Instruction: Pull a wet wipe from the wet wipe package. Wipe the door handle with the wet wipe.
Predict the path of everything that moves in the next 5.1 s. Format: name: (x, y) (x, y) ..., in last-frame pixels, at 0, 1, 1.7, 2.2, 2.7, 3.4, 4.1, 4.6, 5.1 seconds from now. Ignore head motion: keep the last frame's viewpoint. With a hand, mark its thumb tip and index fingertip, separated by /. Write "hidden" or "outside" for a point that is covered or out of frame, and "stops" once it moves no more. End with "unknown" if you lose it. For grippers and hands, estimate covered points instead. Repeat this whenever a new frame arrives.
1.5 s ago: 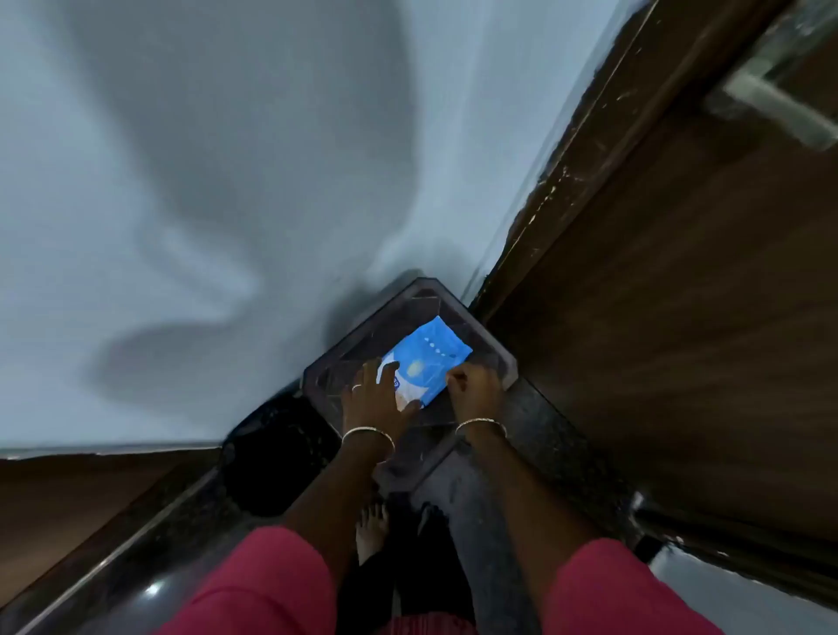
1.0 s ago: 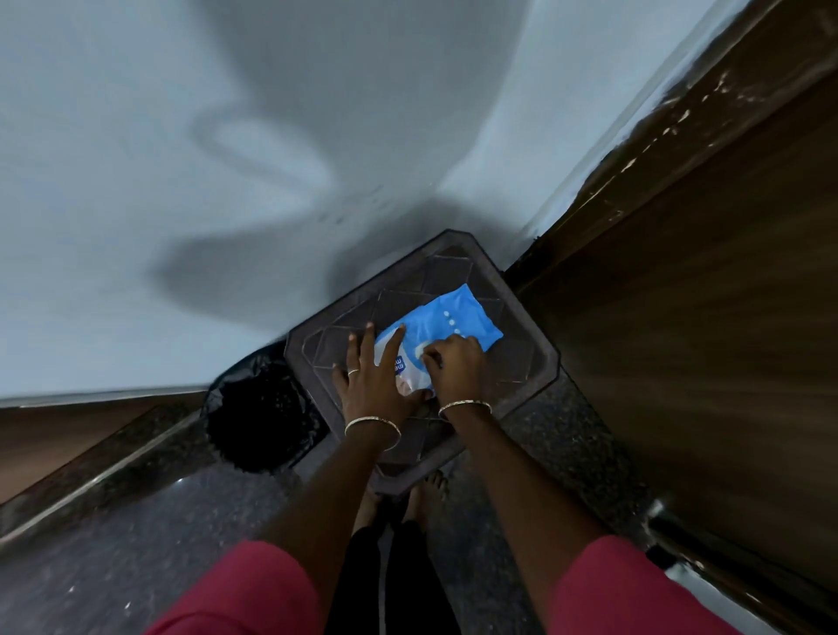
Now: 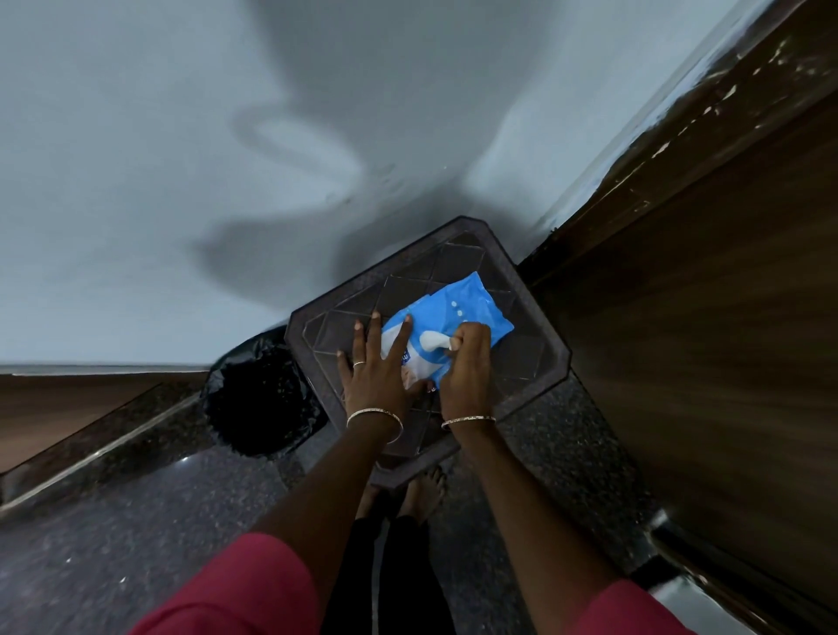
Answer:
white wet wipe: (435, 340) (482, 368) hidden hidden hidden hidden hidden hidden hidden
left hand: (431, 377)/(404, 315) (465, 373)/(472, 328) unknown
right hand: (449, 342)/(451, 342) (535, 369)/(525, 353) unknown

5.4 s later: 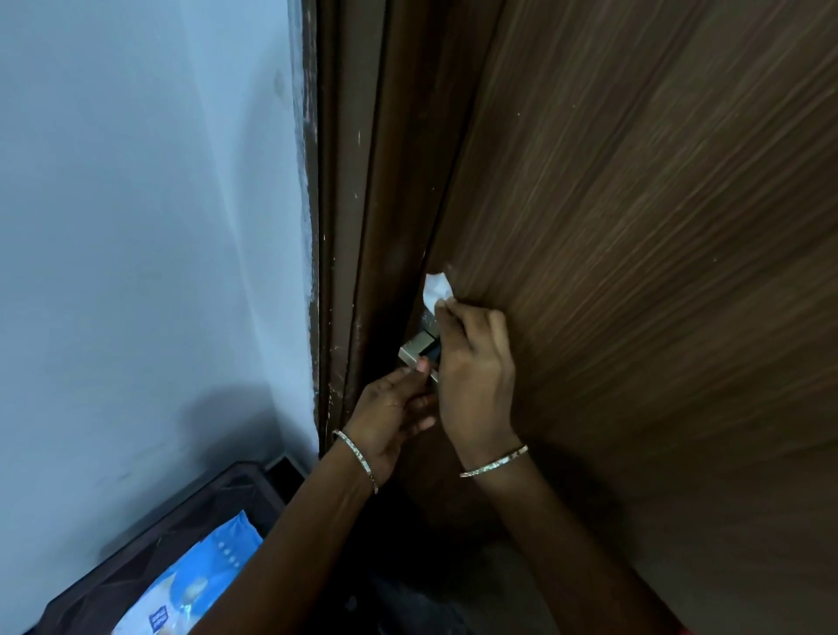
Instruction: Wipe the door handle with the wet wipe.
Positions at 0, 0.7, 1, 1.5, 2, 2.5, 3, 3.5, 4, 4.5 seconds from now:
white wet wipe: (437, 292) (447, 233) (427, 284) (413, 294) (408, 298) (406, 310) (433, 296) (430, 339) (407, 339) (420, 375)
left hand: (432, 364)/(440, 366) (428, 366)/(441, 370) (426, 366)/(436, 370) (424, 372)/(434, 374) (422, 372)/(435, 371) (421, 373)/(434, 371) (425, 365)/(434, 379) (425, 366)/(435, 379) (414, 379)/(420, 375) (366, 380)/(381, 368)
right hand: (449, 337)/(447, 308) (466, 276)/(459, 251) (446, 332)/(441, 296) (423, 340)/(420, 322) (406, 345)/(395, 305) (425, 345)/(419, 343) (451, 324)/(445, 294) (447, 360)/(441, 339) (436, 361)/(419, 339) (463, 384)/(427, 372)

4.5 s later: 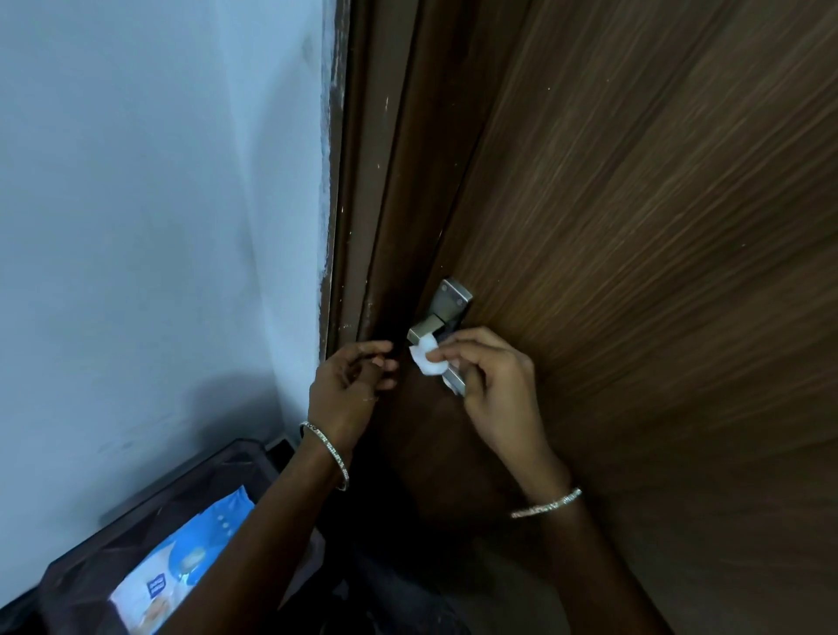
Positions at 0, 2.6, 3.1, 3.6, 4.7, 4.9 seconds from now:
white wet wipe: (429, 356) (428, 360) (474, 402) (446, 342) (415, 342) (440, 347)
left hand: (375, 359)/(390, 347) (372, 353)/(413, 313) (394, 347)/(419, 325) (372, 370)/(417, 330) (460, 351)/(402, 378) (459, 352)/(394, 373)
right hand: (472, 367)/(437, 353) (444, 370)/(429, 359) (481, 404)/(481, 392) (435, 364)/(433, 348) (451, 357)/(443, 353) (456, 342)/(452, 342)

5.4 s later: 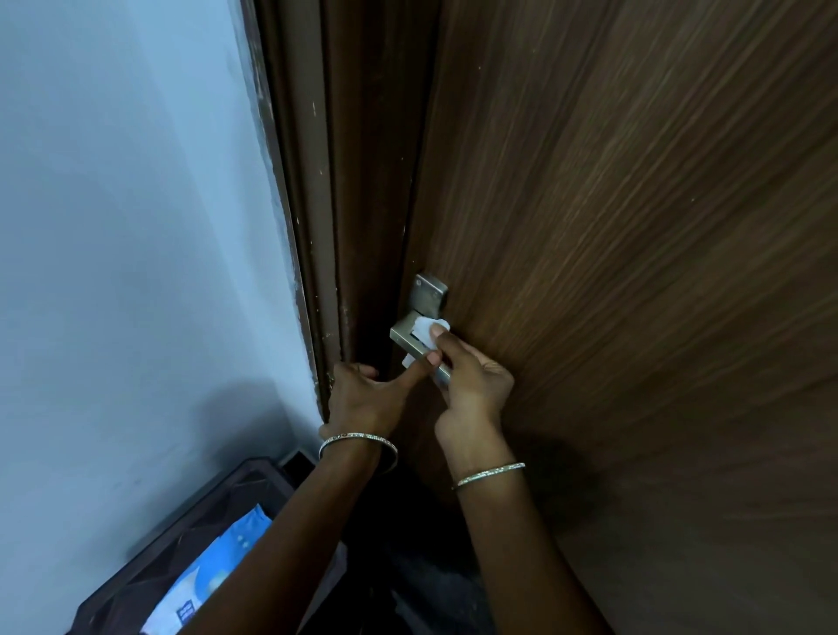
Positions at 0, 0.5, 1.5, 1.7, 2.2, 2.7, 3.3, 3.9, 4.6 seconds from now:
white wet wipe: (427, 333) (437, 320) (415, 275) (407, 295) (388, 323) (415, 307) (407, 293) (404, 291) (400, 299)
left hand: (436, 349)/(377, 371) (439, 347)/(410, 361) (424, 386)/(429, 351) (423, 390)/(429, 351) (371, 348)/(371, 319) (398, 301)/(391, 297) (395, 301)/(403, 296) (392, 297)/(404, 323) (385, 309)/(405, 362)
right hand: (428, 333)/(432, 336) (447, 320)/(447, 316) (409, 313)/(407, 309) (413, 321)/(401, 313) (407, 331)/(385, 308) (443, 366)/(444, 342) (455, 381)/(453, 357) stops

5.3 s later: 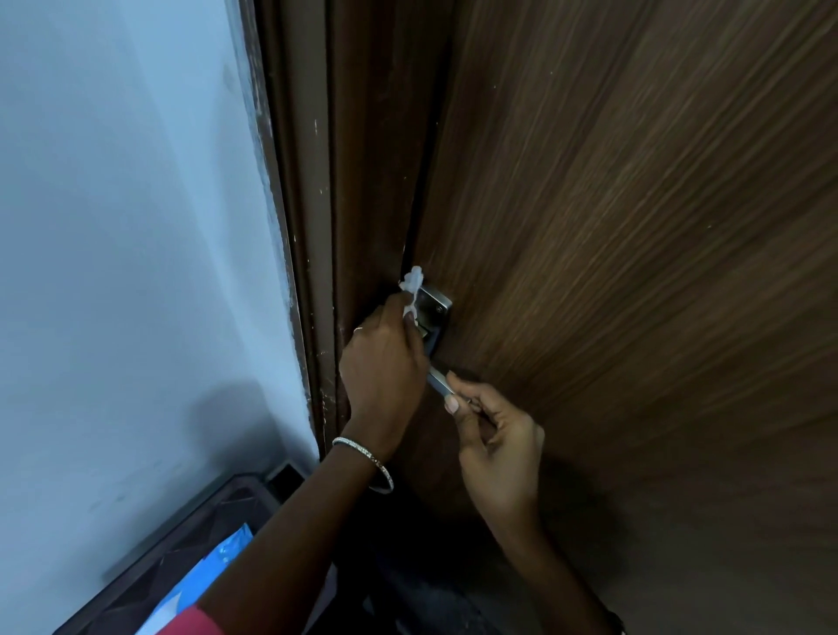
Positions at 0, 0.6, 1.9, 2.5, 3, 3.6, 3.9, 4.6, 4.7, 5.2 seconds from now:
white wet wipe: (412, 287) (430, 286) (398, 339) (409, 354) (393, 331) (391, 342) (409, 364) (435, 360) (433, 362) (424, 332)
left hand: (409, 312)/(410, 293) (417, 324)/(425, 293) (440, 395)/(439, 352) (460, 395)/(456, 381) (420, 383)/(424, 374) (407, 366)/(411, 356) (424, 377)/(426, 368) (427, 376)/(439, 370) (422, 374)/(434, 367) (416, 384)/(431, 366)
right hand: (457, 402)/(452, 377) (457, 401)/(452, 376) (457, 403)/(455, 376) (457, 400)/(453, 375) (457, 402)/(453, 377) (453, 401)/(452, 377) (455, 402)/(453, 375) (460, 377)/(452, 354) (452, 364)/(437, 339) (433, 338)/(428, 316)

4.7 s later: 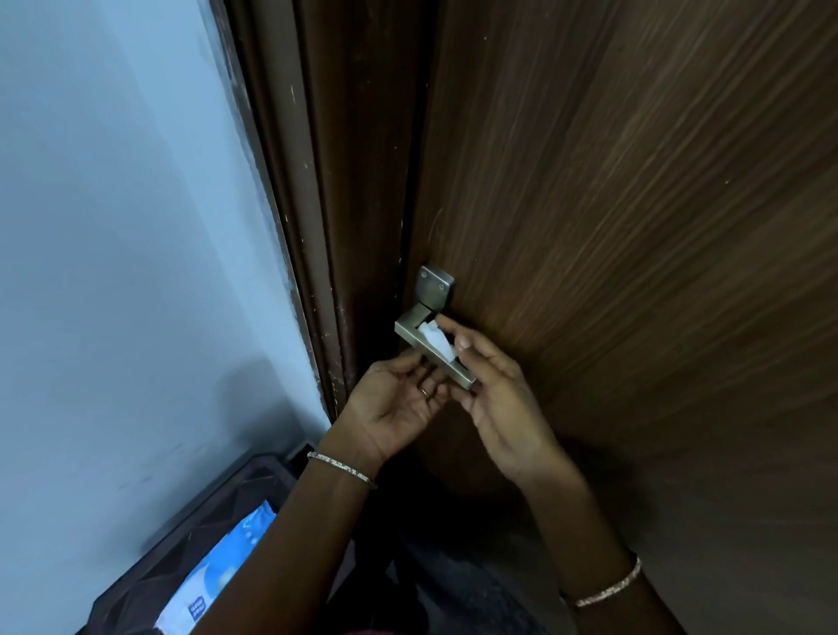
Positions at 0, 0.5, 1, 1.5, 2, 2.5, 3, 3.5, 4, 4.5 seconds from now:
white wet wipe: (437, 340) (425, 310) (409, 321) (394, 311) (459, 346) (501, 389) (418, 336) (409, 306) stops
left hand: (427, 353)/(439, 346) (421, 364)/(436, 345) (415, 381)/(426, 353) (366, 366)/(393, 317) (384, 349)/(405, 317) (432, 371)/(442, 366) (391, 350)/(378, 326) (391, 315)/(394, 304) (412, 299)/(406, 297) (386, 307)/(396, 302)
right hand: (456, 342)/(440, 317) (435, 316)/(429, 293) (428, 344)/(404, 319) (389, 346)/(384, 319) (447, 346)/(448, 325) (487, 379)/(474, 366) (415, 350)/(424, 321) (433, 362)/(437, 324) (438, 360)/(430, 334) (437, 360)/(433, 335)

